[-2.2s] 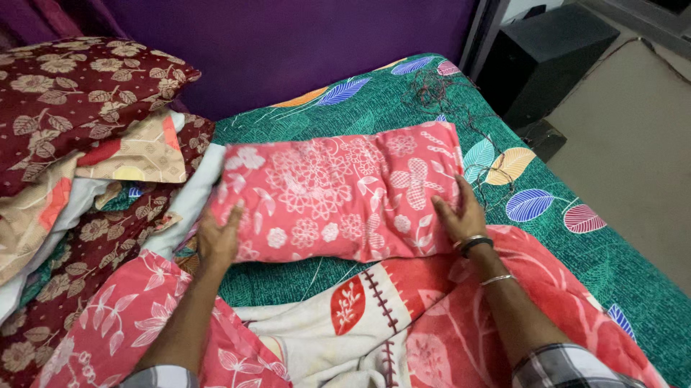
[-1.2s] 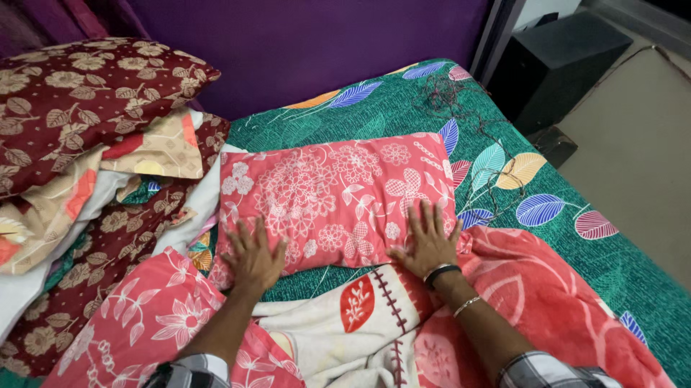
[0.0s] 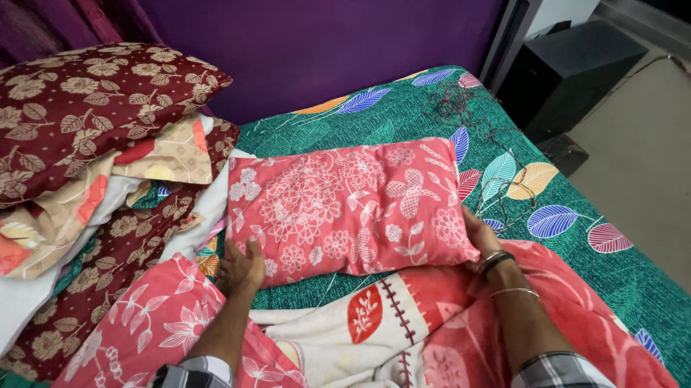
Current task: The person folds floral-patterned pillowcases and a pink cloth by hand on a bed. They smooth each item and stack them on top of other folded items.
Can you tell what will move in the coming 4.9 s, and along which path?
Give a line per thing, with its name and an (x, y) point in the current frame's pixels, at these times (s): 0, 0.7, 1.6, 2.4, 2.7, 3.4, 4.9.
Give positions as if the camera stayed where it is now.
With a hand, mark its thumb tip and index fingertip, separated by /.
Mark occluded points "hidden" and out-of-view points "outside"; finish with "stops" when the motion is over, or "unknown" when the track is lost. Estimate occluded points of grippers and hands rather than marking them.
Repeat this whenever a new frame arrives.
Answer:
pink floral pillowcase: (345, 210) (344, 211) (343, 212) (317, 212) (317, 214) (323, 215) (331, 215)
left hand: (252, 239)/(223, 239) (252, 241)/(225, 238) (252, 242)/(224, 238) (385, 231)/(369, 156) (377, 235)/(367, 163) (386, 233)/(403, 186) (392, 252)/(400, 225)
right hand: (461, 208)/(438, 208) (463, 225)/(461, 217) (459, 214)/(474, 222) (339, 285)/(343, 281) (332, 300)/(341, 295) (361, 295)/(379, 274) (414, 252)/(422, 252)

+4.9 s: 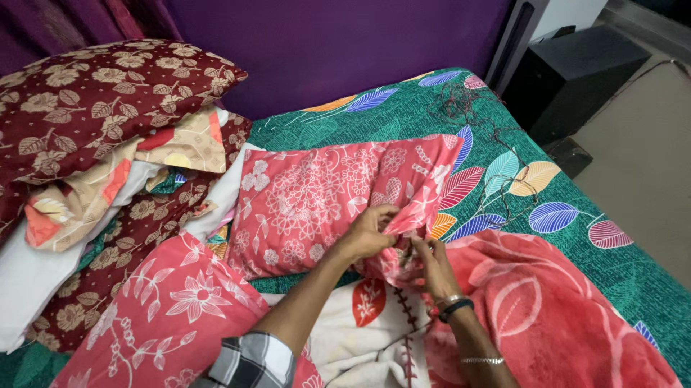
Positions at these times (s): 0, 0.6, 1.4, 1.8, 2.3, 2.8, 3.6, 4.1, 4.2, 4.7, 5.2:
pink floral pillowcase: (337, 203) (340, 207) (344, 208) (332, 208) (316, 212) (319, 208) (340, 243) (356, 239) (358, 244) (298, 202) (338, 234)
maroon floral pillow: (404, 252) (411, 263) (424, 260) (403, 243) (378, 272) (378, 279) (396, 291) (397, 289) (392, 288) (384, 288) (394, 268)
left hand: (396, 239)/(403, 213) (408, 258)/(400, 238) (409, 234)/(400, 220) (377, 205)/(375, 205) (367, 189)/(364, 173) (420, 184)/(416, 184) (416, 164)/(398, 166) (403, 196)/(409, 157) (400, 196)/(401, 148) (408, 194)/(406, 164) (385, 141)/(378, 140)
right hand: (417, 239)/(425, 241) (415, 233)/(413, 236) (428, 243)/(430, 244) (402, 254)/(403, 249) (369, 313)/(389, 302) (372, 317)/(397, 303) (397, 175)/(413, 146) (382, 190)/(418, 157) (385, 191)/(421, 172) (392, 194)/(404, 200) (385, 205)/(394, 192)

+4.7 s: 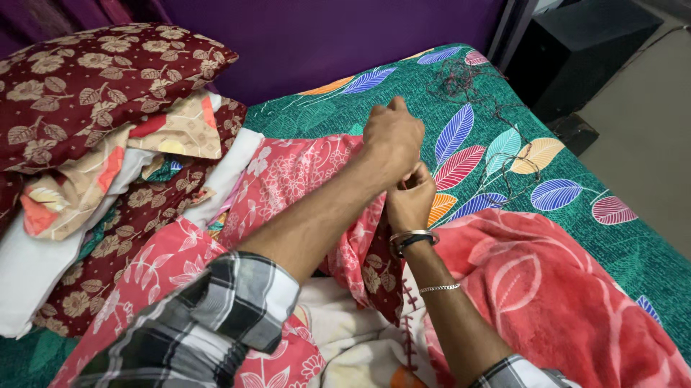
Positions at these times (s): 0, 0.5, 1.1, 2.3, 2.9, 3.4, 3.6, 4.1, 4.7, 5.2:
pink floral pillowcase: (294, 181) (336, 213) (333, 211) (300, 210) (301, 212) (287, 196) (288, 195) (295, 204) (299, 185) (299, 185)
maroon floral pillow: (382, 264) (391, 244) (387, 228) (413, 232) (414, 229) (394, 220) (395, 226) (408, 246) stops
left hand: (404, 169)/(401, 139) (380, 116)/(374, 117) (380, 136)/(383, 132) (361, 220)/(360, 196) (366, 276)/(360, 223) (296, 239)/(306, 204) (308, 245)/(307, 206) (367, 206)/(351, 185) (395, 169)/(395, 162) (384, 157)/(381, 147)
right hand: (388, 170)/(401, 176) (381, 181)/(390, 168) (392, 182)/(395, 183) (400, 252)/(456, 205) (404, 261)/(428, 258) (430, 225)/(437, 205) (424, 251)/(439, 222) (439, 230)/(479, 193) (415, 175)/(422, 176) (404, 170)/(418, 177)

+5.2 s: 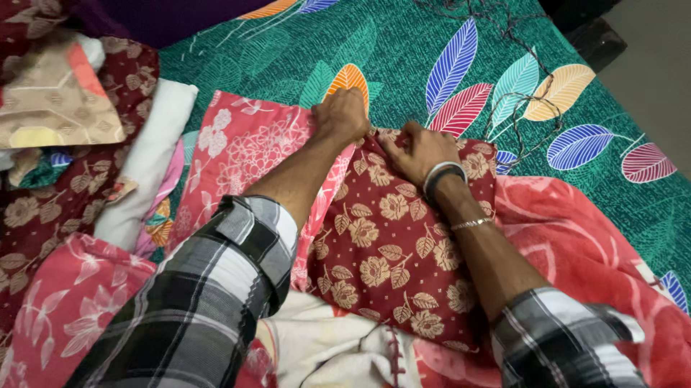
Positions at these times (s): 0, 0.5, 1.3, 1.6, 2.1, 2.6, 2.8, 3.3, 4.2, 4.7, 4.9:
pink floral pillowcase: (248, 164) (264, 203) (219, 211) (220, 214) (217, 198) (222, 190) (219, 187) (212, 179) (218, 155) (225, 150) (239, 195)
maroon floral pillow: (391, 237) (380, 236) (383, 246) (389, 259) (372, 235) (365, 246) (371, 242) (374, 226) (363, 216) (355, 223) (352, 227)
left hand: (359, 117)/(354, 102) (273, 113)/(272, 103) (286, 287)/(284, 217) (294, 299)/(272, 225) (255, 265)/(238, 208) (240, 254)/(222, 210) (264, 230)/(233, 200) (288, 174)/(270, 139) (294, 125)/(284, 106) (270, 122)/(259, 108) (259, 122)/(243, 109)
right hand: (384, 138)/(403, 143) (389, 151)/(410, 152) (317, 311)/(348, 226) (309, 334)/(319, 257) (329, 266)/(325, 240) (327, 310)/(324, 268) (303, 318)/(321, 248) (306, 188)/(314, 155) (304, 129)/(326, 115) (301, 138)/(325, 147) (301, 146)/(322, 156)

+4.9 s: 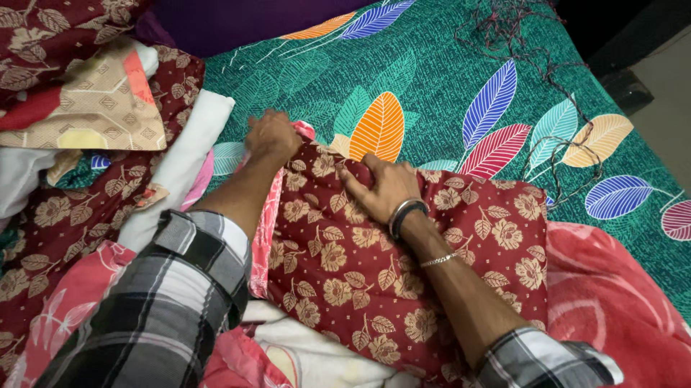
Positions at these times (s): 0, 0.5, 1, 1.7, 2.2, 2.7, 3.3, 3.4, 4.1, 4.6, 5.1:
pink floral pillowcase: (268, 210) (252, 225) (234, 209) (222, 233) (224, 220) (230, 190) (253, 150) (257, 145) (282, 128) (212, 195) (199, 209)
maroon floral pillow: (391, 259) (389, 267) (400, 270) (396, 311) (393, 291) (382, 292) (373, 266) (374, 260) (372, 253) (369, 260) (375, 281)
left hand: (296, 138)/(281, 122) (271, 148)/(263, 132) (276, 236)/(271, 193) (264, 309)/(244, 240) (253, 288)/(233, 239) (211, 274)/(209, 227) (253, 181)/(256, 158) (256, 171)/(264, 149) (278, 128)/(272, 133) (224, 180)/(219, 153) (210, 252)/(205, 215)
right hand: (346, 170)/(363, 180) (353, 172)/(375, 166) (328, 213)/(336, 180) (269, 331)/(267, 280) (301, 308)/(285, 278) (304, 302)/(292, 277) (290, 220)/(312, 170) (291, 196)/(313, 156) (288, 165)/(324, 150) (303, 180)/(333, 154) (340, 215)/(349, 179)

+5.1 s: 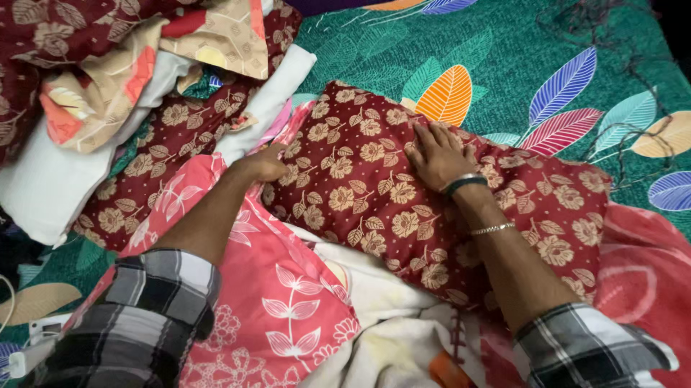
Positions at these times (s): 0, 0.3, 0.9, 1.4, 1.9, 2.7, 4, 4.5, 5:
pink floral pillowcase: (283, 135) (271, 126) (239, 49) (288, 29) (335, 27) outside (420, 10) (447, 41) (476, 27)
maroon floral pillow: (430, 205) (426, 201) (442, 237) stops
left hand: (286, 172)/(285, 142) (262, 147)/(275, 129) outside outside outside outside outside outside (371, 16)/outside
right hand: (407, 148)/(418, 122) (421, 163)/(430, 139) (363, 136)/(394, 74) (411, 29)/(418, 5) outside outside outside outside outside

